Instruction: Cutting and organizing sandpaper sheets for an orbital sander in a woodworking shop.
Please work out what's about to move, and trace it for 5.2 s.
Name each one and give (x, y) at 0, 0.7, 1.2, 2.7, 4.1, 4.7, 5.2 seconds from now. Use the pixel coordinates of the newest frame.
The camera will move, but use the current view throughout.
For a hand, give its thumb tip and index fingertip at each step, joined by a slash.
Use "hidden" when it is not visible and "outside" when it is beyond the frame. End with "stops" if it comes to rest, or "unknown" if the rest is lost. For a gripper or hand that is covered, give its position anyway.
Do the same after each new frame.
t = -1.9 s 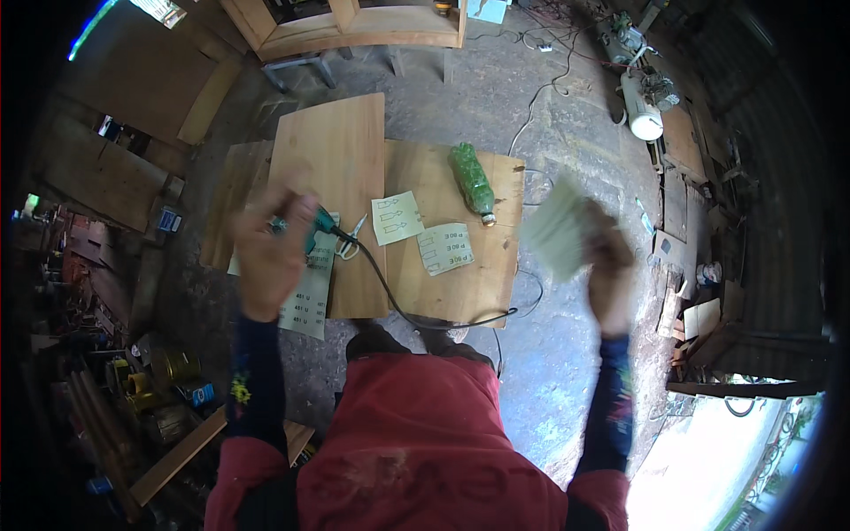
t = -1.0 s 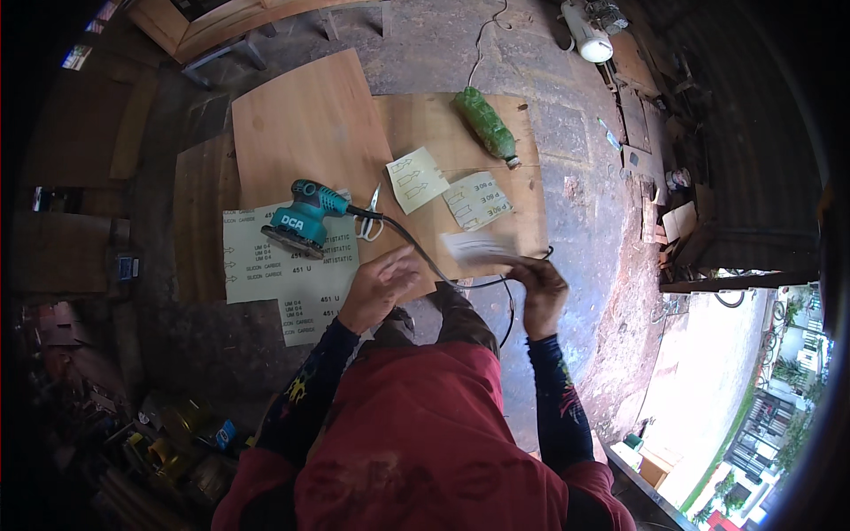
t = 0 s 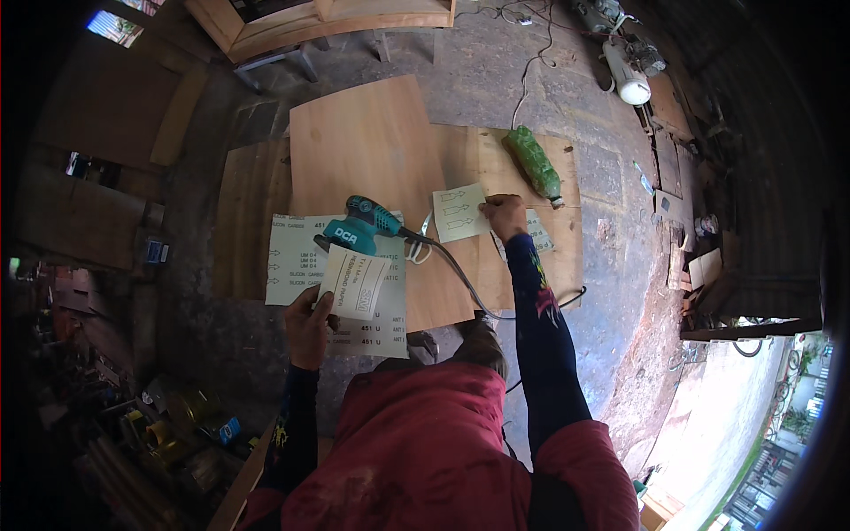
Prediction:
small sandpaper piece with lines and boxed logo: (353, 283) (371, 248) (362, 277) (249, 240) (253, 331) (358, 327) (356, 323)
small curled sandpaper piece with grit numbers: (534, 232) (519, 231) (525, 234) (369, 317) (242, 224) (255, 245) (255, 245)
small sandpaper piece with three arrows: (461, 212) (456, 189) stops
left hand: (328, 294)/(331, 289) (345, 265)/(351, 256) (333, 293)/(341, 287) (314, 331)/(323, 338) (228, 345)/(231, 338) (325, 329)/(329, 336) (336, 322)/(325, 318)
right hand: (483, 203)/(488, 199) (473, 212)/(472, 208) (543, 245)/(537, 249) (384, 317)/(389, 319) (244, 222)/(252, 217) (371, 340)/(375, 339) (361, 342)/(371, 312)

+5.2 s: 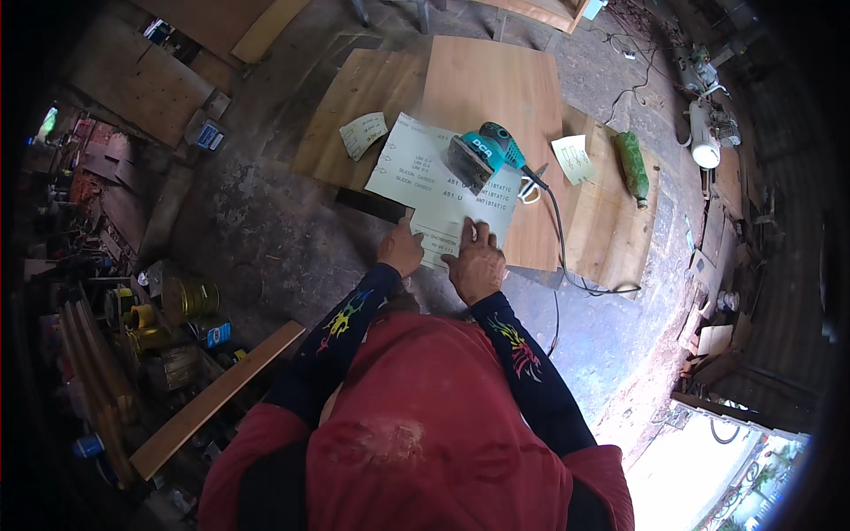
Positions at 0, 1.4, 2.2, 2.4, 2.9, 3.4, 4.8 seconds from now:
small sandpaper piece with lines and boxed logo: (437, 244) (439, 238) (406, 189) (402, 186) (397, 182) (397, 186) (408, 224)
white-handled scissors: (531, 187) (531, 187) (531, 187) (531, 187) (531, 187) (531, 187) (546, 198)
left hand: (421, 235)/(409, 228) (416, 225)/(425, 231) (391, 171)/(402, 173) (399, 180)/(404, 176) (397, 178)/(404, 174) (396, 180)/(403, 176) (403, 223)/(406, 213)
right hand: (446, 260)/(466, 235) (456, 246)/(457, 251) (430, 191)/(436, 188) (426, 192)/(436, 193) (414, 212)/(423, 179) (416, 213)/(425, 175) (540, 199)/(555, 204)

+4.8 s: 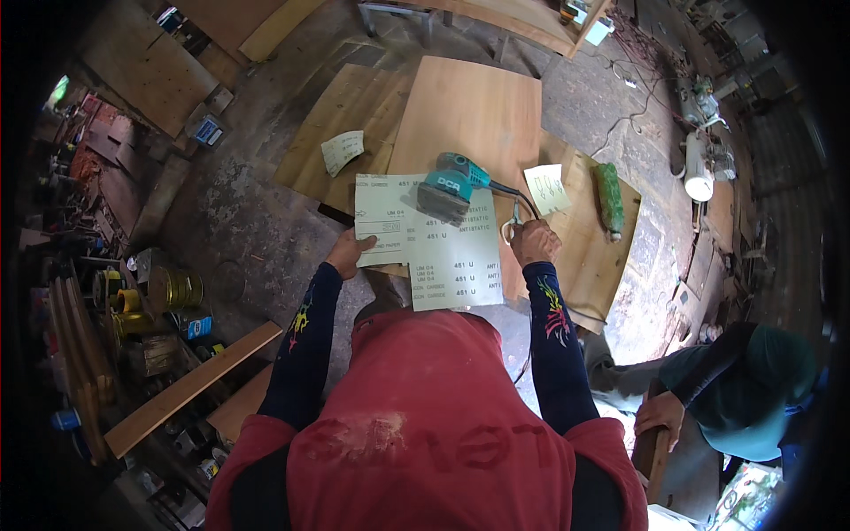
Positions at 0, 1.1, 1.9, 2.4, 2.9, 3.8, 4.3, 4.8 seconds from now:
small sandpaper piece with lines and boxed logo: (380, 240) (374, 227) (369, 227) (379, 225) (379, 232) (377, 239) (377, 234) (384, 239)
white-handled scissors: (514, 223) (470, 261) (376, 325) (394, 294) (391, 281) (400, 337) (431, 278) (434, 280)
left hand: (373, 240)/(378, 231) (363, 227)/(367, 216) (361, 226)/(365, 220) (374, 222)/(376, 219) (375, 226)/(377, 223) (375, 235)/(377, 227) (374, 231)/(376, 223) (370, 244)/(375, 233)
right hand: (508, 224)/(524, 229) (464, 270)/(458, 254) (380, 330)/(367, 317) (397, 310)/(386, 306) (389, 284)/(384, 272) (396, 336)/(386, 328) (429, 276)/(422, 290) (428, 283)/(418, 288)

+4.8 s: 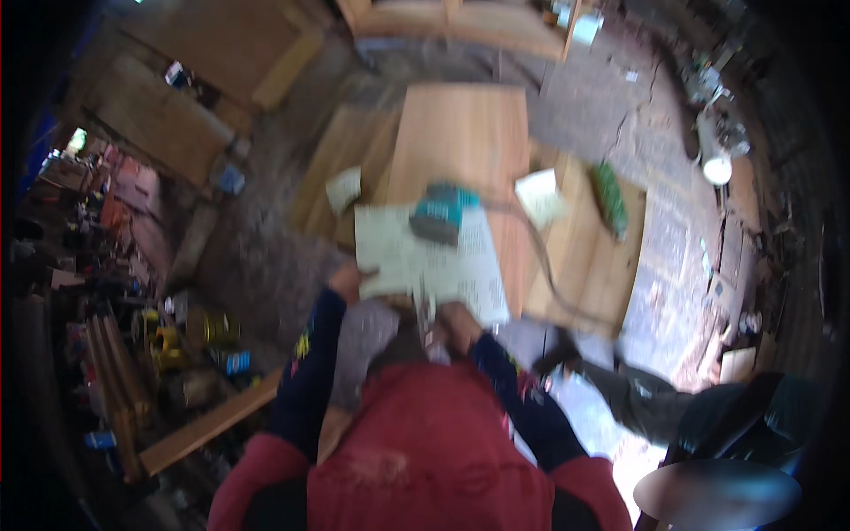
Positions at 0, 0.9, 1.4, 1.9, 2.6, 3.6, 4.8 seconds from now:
large printed sandpaper sheet: (436, 255) (436, 255) (436, 255) (436, 255) (423, 255) (418, 250) (409, 245)
white-handled scissors: (426, 303) (417, 308) (412, 306) (407, 291) (407, 286) (404, 269) (404, 265)
right hand: (423, 307)/(417, 313) (417, 305)/(416, 318) (412, 304)/(408, 311) (410, 292)/(401, 296) (409, 291)/(406, 276) (407, 269)/(412, 257) (406, 270)/(407, 257)

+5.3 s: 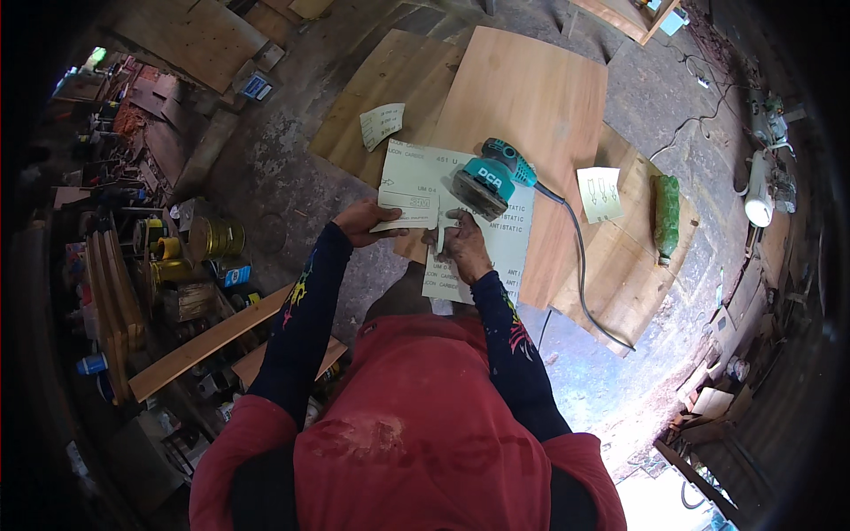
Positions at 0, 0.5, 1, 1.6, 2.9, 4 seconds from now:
small sandpaper piece with lines and boxed logo: (408, 208) (406, 210) (398, 217) (411, 217) (403, 209) (435, 202)
large printed sandpaper sheet: (460, 211) (459, 214) (462, 214) (470, 226) (446, 222) (502, 195)
white-handled scissors: (441, 228) (441, 223) (438, 218) (603, 281) (602, 285) hidden
teal orbital sander: (491, 177) (491, 177) (491, 177) (491, 177) (475, 188) (620, 229)
left hand: (400, 209)/(408, 203) (397, 212)/(407, 202) (395, 217)/(407, 209) (403, 207)/(415, 207) (394, 205)/(399, 205) (424, 198)/(431, 189)
right hand: (441, 234)/(445, 218) (440, 229)/(444, 211) (445, 235)/(436, 229) (608, 284)/(609, 283) (475, 165)/(497, 170) (530, 147)/(544, 108)

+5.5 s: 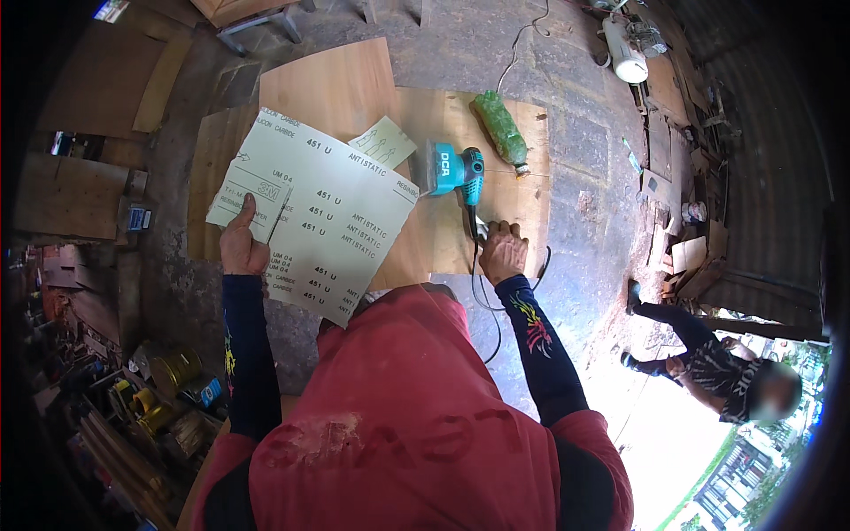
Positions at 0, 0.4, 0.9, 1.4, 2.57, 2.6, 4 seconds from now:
small sandpaper piece with lines and boxed logo: (250, 202) (242, 225) (262, 210) (254, 223) (269, 231) (268, 231) (275, 220)
large printed sandpaper sheet: (321, 207) (309, 218) (311, 211) (303, 219) (308, 216) (307, 215) (311, 223)
white-handled scissors: (482, 232) (518, 234) (367, 220) (347, 226) (334, 227) (334, 226) (318, 210)
left hand: (249, 198)/(256, 188) (240, 222)/(244, 209) (259, 209)/(260, 194) (253, 224)/(257, 207) (276, 228)/(278, 214) (273, 227)/(276, 212) (285, 222)/(283, 200)
right hand: (486, 238)/(492, 231) (522, 237)/(521, 234) (368, 235)/(353, 203) (350, 225)/(334, 227) (329, 228)/(315, 222) (330, 228)/(317, 221) (318, 210)/(307, 196)

